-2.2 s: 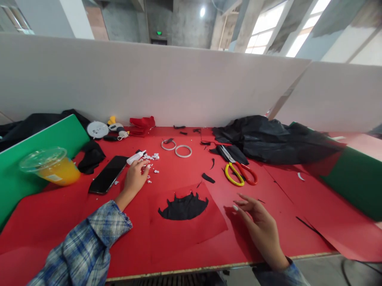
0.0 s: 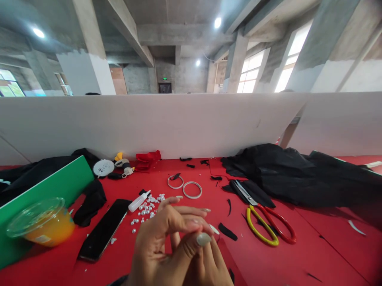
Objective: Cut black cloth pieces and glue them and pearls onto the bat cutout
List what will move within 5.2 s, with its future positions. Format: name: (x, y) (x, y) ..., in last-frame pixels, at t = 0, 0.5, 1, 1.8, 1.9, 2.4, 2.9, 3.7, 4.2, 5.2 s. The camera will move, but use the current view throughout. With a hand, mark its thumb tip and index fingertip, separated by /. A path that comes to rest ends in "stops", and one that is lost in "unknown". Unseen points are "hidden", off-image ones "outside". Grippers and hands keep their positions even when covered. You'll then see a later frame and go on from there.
scissors with yellow and red handles: (261, 214) (261, 214) (261, 214) (261, 214) (261, 214) (261, 214) (254, 210) (290, 201) (308, 203) (352, 207)
small black cloth strip: (227, 231) (227, 231) (227, 232) (190, 255) (190, 253) (199, 256) (193, 242) (190, 207) (191, 206) hidden
left hand: (202, 229)/(197, 238) (193, 273)/(202, 273) outside (192, 246)/(190, 233) (188, 245)/(189, 231) (194, 249)/(201, 238) (190, 236)/(194, 232) (187, 210)/(186, 200) (191, 206)/(190, 199) (235, 207)/(237, 191)
right hand: (177, 248)/(167, 227) (226, 207)/(216, 193) (229, 232)/(224, 223) (194, 252)/(185, 243) (197, 253)/(185, 235) (217, 217)/(210, 207) (257, 219)/(259, 216) (271, 193)/(274, 200) unknown

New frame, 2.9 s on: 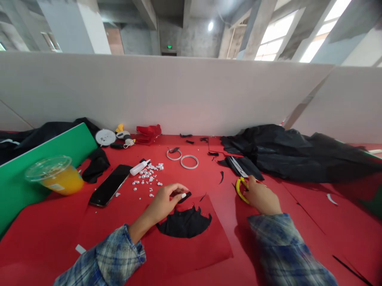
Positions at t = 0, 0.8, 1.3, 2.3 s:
scissors with yellow and red handles: (244, 180) (278, 171) (295, 172) (337, 176)
small black cloth strip: (185, 197) (185, 169) (187, 172) hidden
left hand: (183, 195)/(187, 192) (182, 173)/(182, 166) (186, 173)/(186, 168) (227, 177)/(231, 165)
right hand: (244, 187)/(247, 185) (262, 164)/(263, 172) unknown

